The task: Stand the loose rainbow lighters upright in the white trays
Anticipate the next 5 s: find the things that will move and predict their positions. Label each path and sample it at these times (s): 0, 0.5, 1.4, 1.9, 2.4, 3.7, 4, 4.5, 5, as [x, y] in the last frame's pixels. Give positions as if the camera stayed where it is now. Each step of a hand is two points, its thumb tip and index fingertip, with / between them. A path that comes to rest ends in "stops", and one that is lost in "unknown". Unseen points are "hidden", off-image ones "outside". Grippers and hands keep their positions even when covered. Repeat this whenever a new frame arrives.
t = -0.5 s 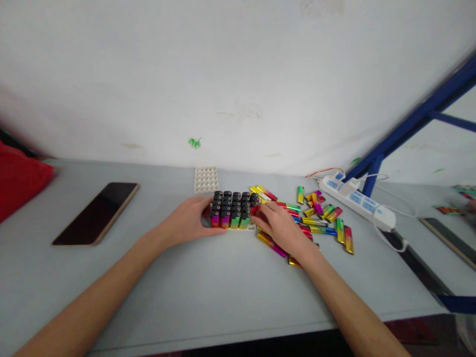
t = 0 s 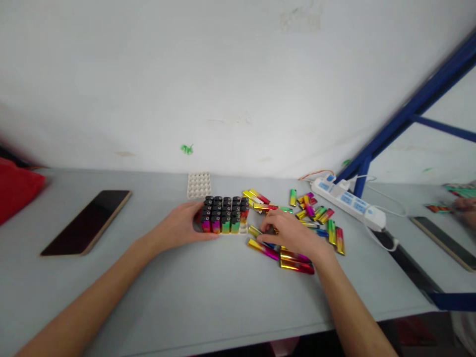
blue and gold lighter: [262, 237] [273, 201] [270, 209] [258, 216] [250, 222] [245, 221] stops
magenta and gold lighter: [264, 250] [264, 250] [264, 250] [264, 250] [264, 250] [264, 203] [277, 201] [276, 210] [274, 207]
right hand: [258, 237]/[263, 237] [258, 198]/[267, 206] [254, 204]/[265, 219] [248, 209]/[264, 222] [241, 224]/[249, 227] [262, 207]/[268, 201] [261, 194]/[264, 206] [259, 206]/[271, 219] [262, 199]/[271, 214]

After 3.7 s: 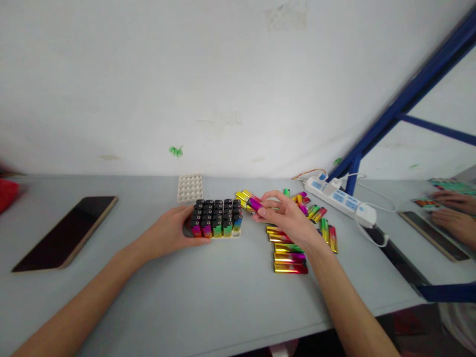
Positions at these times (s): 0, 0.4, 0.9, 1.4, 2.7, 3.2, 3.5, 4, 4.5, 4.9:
white tray filled with lighters: [216, 225] [216, 225] [216, 225] [216, 225] [216, 223] [217, 213] [224, 203] [231, 189] stops
white slotted tray: [190, 187] [190, 187] [190, 187] [190, 187] [190, 187] [190, 187] [190, 187] [192, 201] [195, 218] [226, 252]
magenta and gold lighter: [254, 205] [266, 202] [268, 210] [268, 207] [249, 191] stops
right hand: [253, 210]/[260, 203] [253, 196]/[256, 207] [252, 208]/[264, 220] [254, 200]/[264, 215] [228, 239]/[246, 245] [242, 209]/[235, 198] [254, 209]/[246, 199] [257, 209]/[252, 203] [259, 210]/[258, 204] [255, 196]/[256, 198]

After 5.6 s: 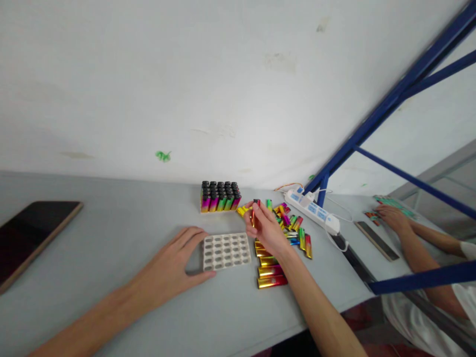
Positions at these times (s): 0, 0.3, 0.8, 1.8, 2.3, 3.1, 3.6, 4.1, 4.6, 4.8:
white slotted tray: [227, 250] [229, 251] [230, 240] [219, 254] [228, 249] [228, 252] [225, 246] stops
red and gold lighter: [253, 215] [264, 216] [262, 219] [215, 234] [218, 227] stops
gold rainbow lighter: hidden hidden hidden hidden [252, 216] [259, 214] [244, 224] [244, 224] [235, 237] [235, 238]
left hand: [209, 265]/[210, 239] [211, 266]/[211, 240] [212, 255]/[209, 231] [210, 272]/[213, 244] [207, 267]/[209, 240] [207, 270]/[211, 240] [207, 264]/[209, 235] [210, 266]/[211, 236] [214, 265]/[213, 237] [217, 265]/[216, 237]
right hand: [251, 202]/[246, 211] [249, 202]/[256, 221] [240, 208]/[252, 225] [207, 240]/[209, 241] [243, 218]/[242, 217] [261, 200]/[257, 201] [230, 218]/[246, 237] [231, 219]/[248, 236] [224, 225]/[231, 239] [221, 226]/[236, 242]

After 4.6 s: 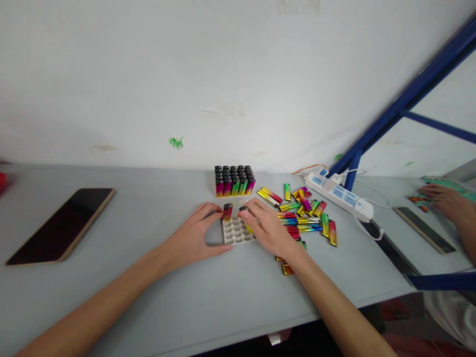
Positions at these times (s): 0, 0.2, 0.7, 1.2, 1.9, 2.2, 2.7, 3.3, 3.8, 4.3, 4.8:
white slotted tray: [241, 231] [241, 231] [240, 233] [245, 230] [245, 228] [244, 227] [244, 228] [237, 226] [241, 224] stops
gold rainbow lighter: [247, 220] [247, 221] [235, 221] [225, 216] stops
gold rainbow lighter: hidden hidden hidden hidden [264, 199] [264, 199] [259, 202] [264, 189] [272, 204] [266, 205] [261, 204]
left hand: [231, 245]/[229, 220] [234, 246]/[232, 220] [231, 246]/[231, 220] [232, 246]/[231, 220] [231, 247]/[226, 223] [230, 246]/[225, 222] [227, 245]/[226, 221] [222, 245]/[220, 219] [228, 239]/[222, 217] stops
right hand: [238, 208]/[246, 223] [234, 209]/[251, 225] [220, 227]/[231, 228] [238, 208]/[248, 217] [272, 201]/[269, 204] [262, 201]/[264, 204] [257, 205]/[260, 209] [260, 194]/[264, 197] [264, 185]/[259, 198] [249, 201]/[264, 215] [249, 201]/[260, 214]

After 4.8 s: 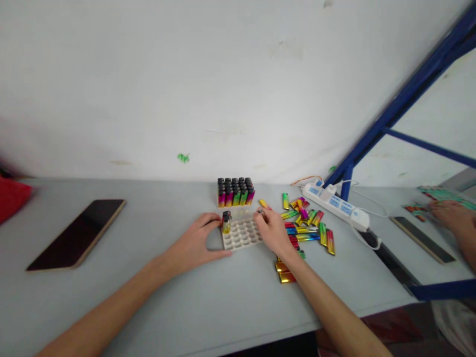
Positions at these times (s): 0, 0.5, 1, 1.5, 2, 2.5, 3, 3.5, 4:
gold rainbow lighter: [261, 213] [249, 228] [237, 230] [227, 230] stops
red and gold lighter: [263, 204] [263, 204] [263, 204] [263, 204] [268, 203] [263, 210] [269, 210] [273, 211] hidden
right hand: [250, 211]/[261, 223] [243, 218]/[248, 228] [229, 232]/[231, 234] [248, 216]/[249, 221] [269, 204]/[268, 207] [263, 199]/[267, 208] [263, 199]/[266, 209] [267, 189]/[273, 216] unknown

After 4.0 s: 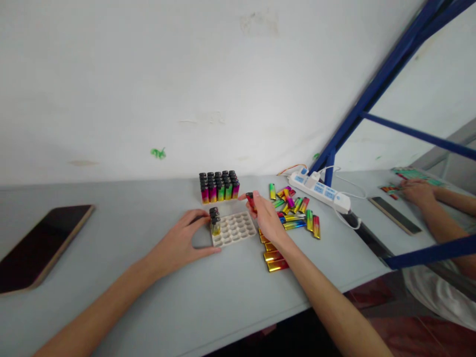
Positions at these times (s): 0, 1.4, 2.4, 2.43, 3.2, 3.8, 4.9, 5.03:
white slotted tray: [234, 228] [223, 224] stops
magenta and gold lighter: hidden hidden [272, 197] [272, 197] [251, 203] [247, 207] [250, 202] [236, 212]
left hand: [220, 248]/[215, 224] [214, 239]/[204, 223] [213, 242]/[204, 223] stops

